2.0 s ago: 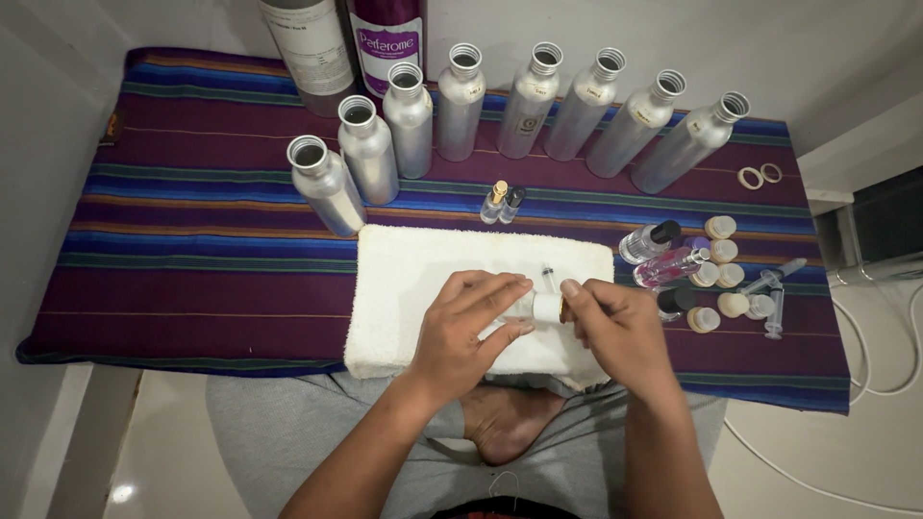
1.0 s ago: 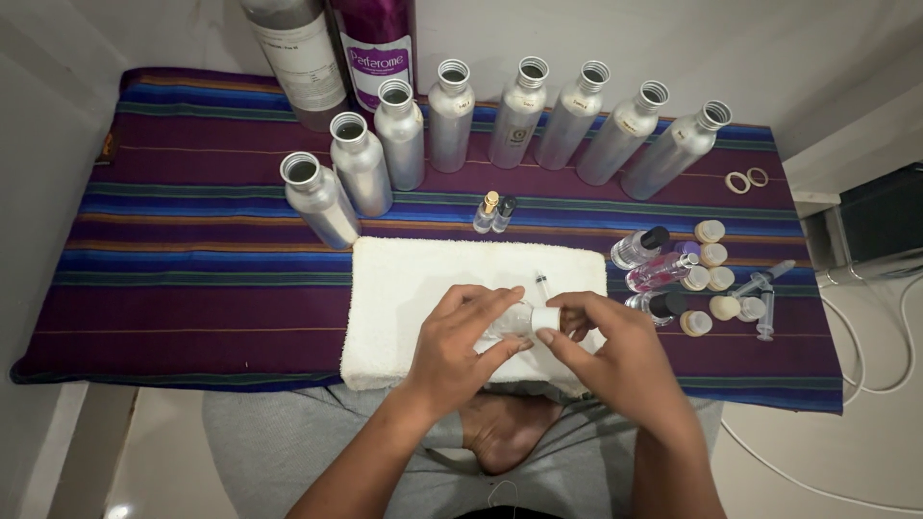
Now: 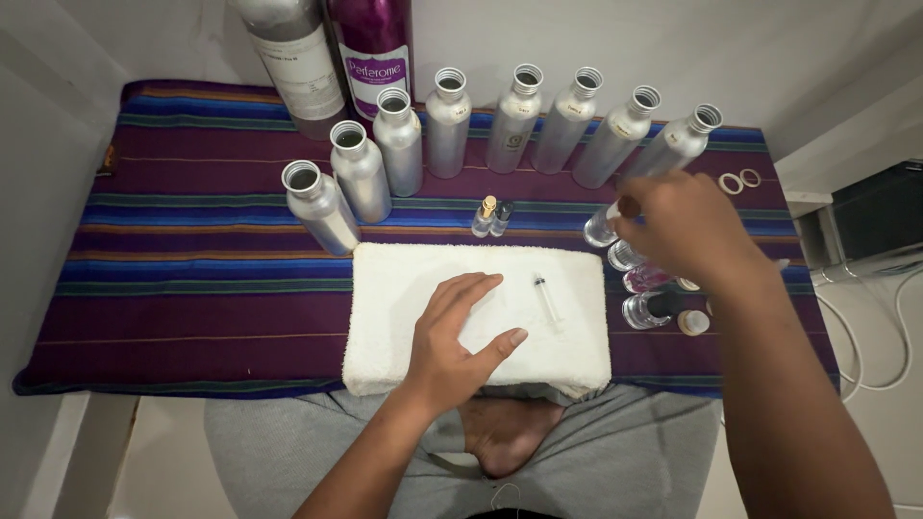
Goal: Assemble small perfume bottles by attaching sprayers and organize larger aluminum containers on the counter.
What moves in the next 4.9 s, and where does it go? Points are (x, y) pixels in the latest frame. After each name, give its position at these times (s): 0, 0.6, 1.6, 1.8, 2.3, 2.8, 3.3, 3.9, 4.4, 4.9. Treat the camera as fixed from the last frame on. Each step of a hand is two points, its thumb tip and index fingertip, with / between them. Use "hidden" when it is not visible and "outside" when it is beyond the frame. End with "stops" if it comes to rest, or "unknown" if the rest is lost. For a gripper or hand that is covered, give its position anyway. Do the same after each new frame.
open aluminum bottle: (613, 141) (613, 141) (613, 141) (613, 141) (611, 156) (613, 160) (561, 284) (528, 291) stops
small clear glass vial: (482, 225) (482, 225) (482, 225) (482, 225) (482, 225) (482, 225) (482, 225) (482, 225) (461, 213) (501, 277)
gold sprayer top: (489, 206) (489, 206) (489, 206) (489, 206) (489, 206) (489, 206) (489, 206) (489, 206) (463, 192) (539, 263)
left hand: (520, 332)/(500, 279) (510, 309)/(496, 336) (525, 333)/(513, 307) (525, 333)/(513, 305) (526, 335)/(513, 309) (526, 334)/(514, 309) (477, 309)/(480, 272) (483, 240)/(465, 200) (474, 221)/(459, 195) (510, 288)/(514, 247)
right hand: (620, 218)/(631, 213) (532, 301)/(539, 272) (624, 223)/(648, 201) (663, 110)/(727, 42) (633, 135)/(651, 85) (626, 160)/(635, 128) (576, 274)/(586, 230) (537, 307)/(549, 239) (625, 310)/(631, 264) (553, 254)/(549, 262)

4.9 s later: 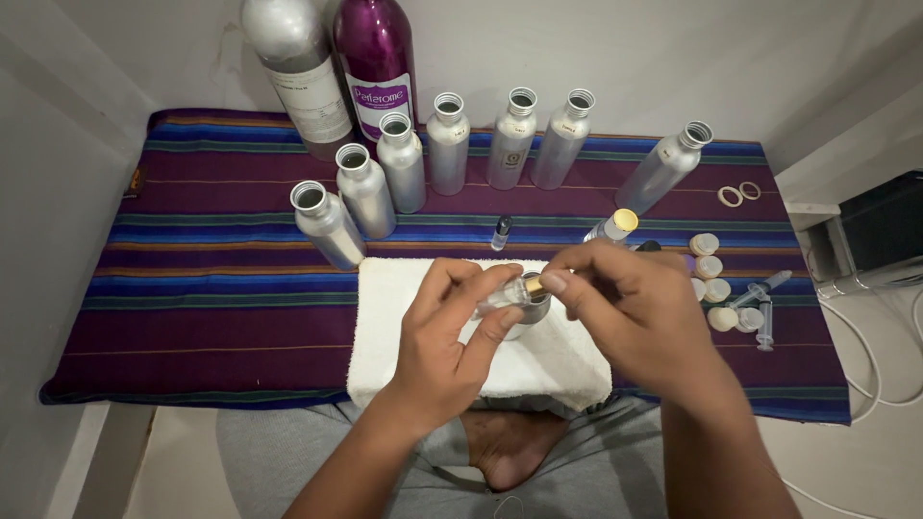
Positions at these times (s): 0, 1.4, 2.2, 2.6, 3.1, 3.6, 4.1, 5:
small clear glass vial: (500, 298) (503, 292) (483, 289) (494, 288) (502, 273) (501, 267) stops
gold sprayer top: (537, 285) (553, 279) (597, 275) (563, 291) stops
left hand: (509, 309)/(514, 269) (509, 303)/(515, 265) (494, 304)/(484, 270) (507, 304)/(499, 259) (519, 294)/(500, 228) (518, 287)/(506, 230) stops
right hand: (551, 276)/(548, 283) (544, 292)/(540, 258) (585, 278)/(595, 262) (559, 289)/(567, 273) (552, 289)/(560, 274) stops

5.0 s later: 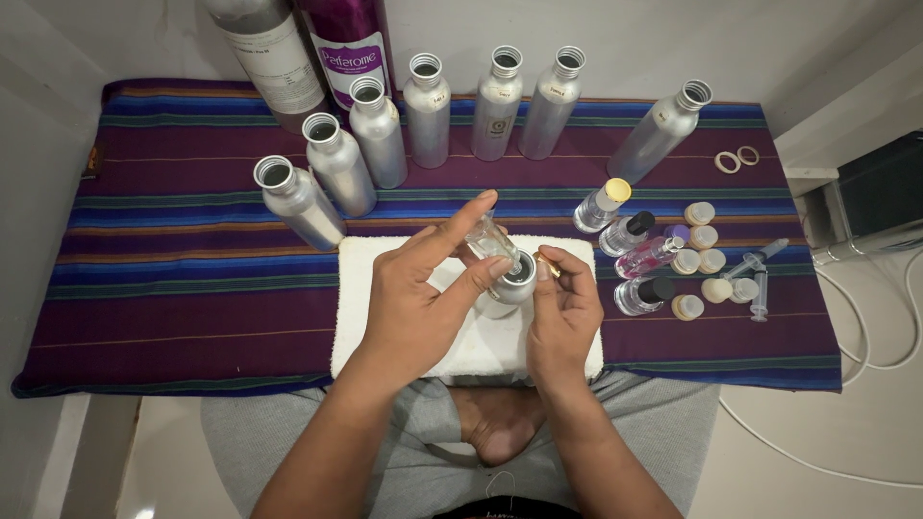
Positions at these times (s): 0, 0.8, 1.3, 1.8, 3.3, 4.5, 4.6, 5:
small clear glass vial: (492, 242) (495, 245) (495, 247) (501, 248) (498, 291) (492, 325) (496, 335) (486, 333)
gold sprayer top: (549, 265) (548, 267) (547, 267) (547, 268) (584, 305) (558, 331) (559, 337) (550, 336)
left hand: (504, 263)/(491, 197) (509, 269)/(503, 201) (509, 270)/(505, 203) (512, 274)/(512, 208) (507, 312)/(482, 270) (504, 348)/(485, 310) (503, 353)/(484, 313) (497, 357)/(477, 312)
right hand: (541, 267)/(545, 254) (539, 270)/(543, 255) (539, 270)/(543, 256) (538, 270)/(542, 256) (572, 316)/(588, 289) (559, 345)/(560, 324) (557, 349)/(559, 319) (544, 347)/(548, 324)

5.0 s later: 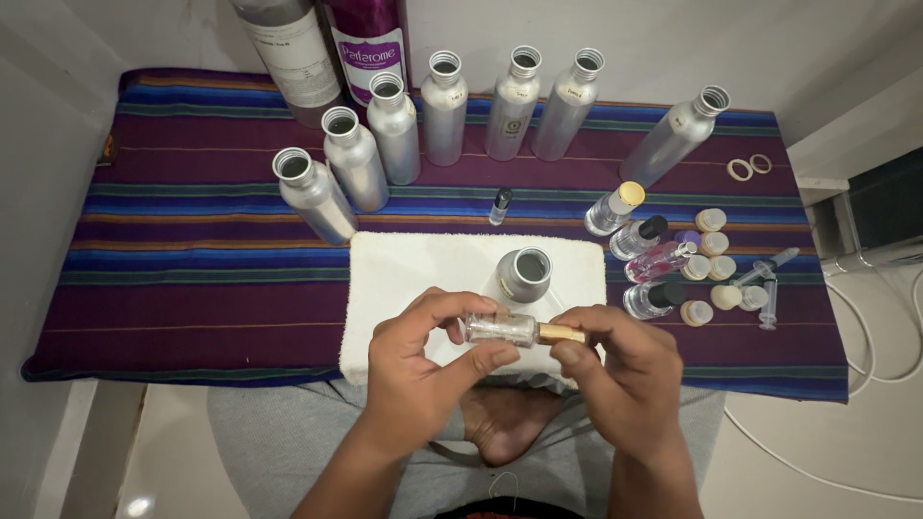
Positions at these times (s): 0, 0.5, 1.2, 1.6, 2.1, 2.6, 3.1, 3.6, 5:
open aluminum bottle: (521, 280) (521, 280) (521, 280) (534, 287) (683, 104) (618, 127) (610, 121) (620, 112) (620, 112)
open aluminum bottle: (564, 108) (564, 108) (564, 108) (564, 108) (564, 108) (564, 108) (564, 108) (563, 110) (518, 271)
small clear glass vial: (499, 329) (651, 217) (575, 216) stops
gold sprayer top: (561, 334) (711, 236) (590, 202) stops
small clear glass vial: (496, 215) (496, 215) (496, 215) (496, 215) (496, 215) (496, 215) (496, 215) (496, 215) (461, 215)
black sprayer top: (502, 198) (502, 198) (502, 198) (502, 198) (502, 198) (502, 198) (502, 198) (502, 198) (483, 192)
left hand: (510, 353)/(491, 308) (462, 279)/(446, 247) (530, 325)/(497, 241) (546, 320)/(529, 259) (511, 291)/(485, 239) (517, 297)/(498, 252) (514, 295)/(496, 252) (501, 287)/(483, 245) (481, 224)/(475, 188)
right hand: (555, 345)/(560, 322) (692, 242)/(710, 222) (587, 213)/(597, 177) (542, 294)/(550, 238) (702, 102)/(737, 61) (638, 108)/(654, 83) (615, 87)/(645, 44) (566, 83)/(595, 59) (594, 274)/(610, 222)

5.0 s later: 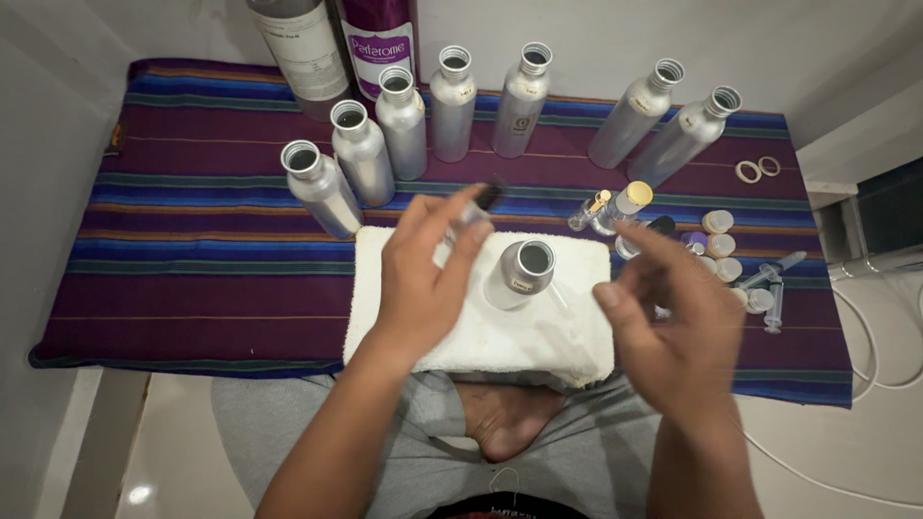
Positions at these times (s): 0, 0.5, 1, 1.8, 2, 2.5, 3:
small clear glass vial: (466, 218) (513, 265) (514, 262) (497, 260) stops
black sprayer top: (489, 195) (558, 254) (552, 251) (580, 236) (567, 245) stops
left hand: (485, 228)/(481, 191) (527, 274)/(527, 242) (523, 274)/(524, 242) (507, 271)/(508, 241) (509, 271)/(511, 237) (509, 274)/(510, 230) (513, 270)/(519, 248)
right hand: (599, 281)/(618, 230) (563, 270)/(556, 242) (553, 257)/(549, 229) (575, 245)/(578, 220) (561, 257)/(565, 233) stops

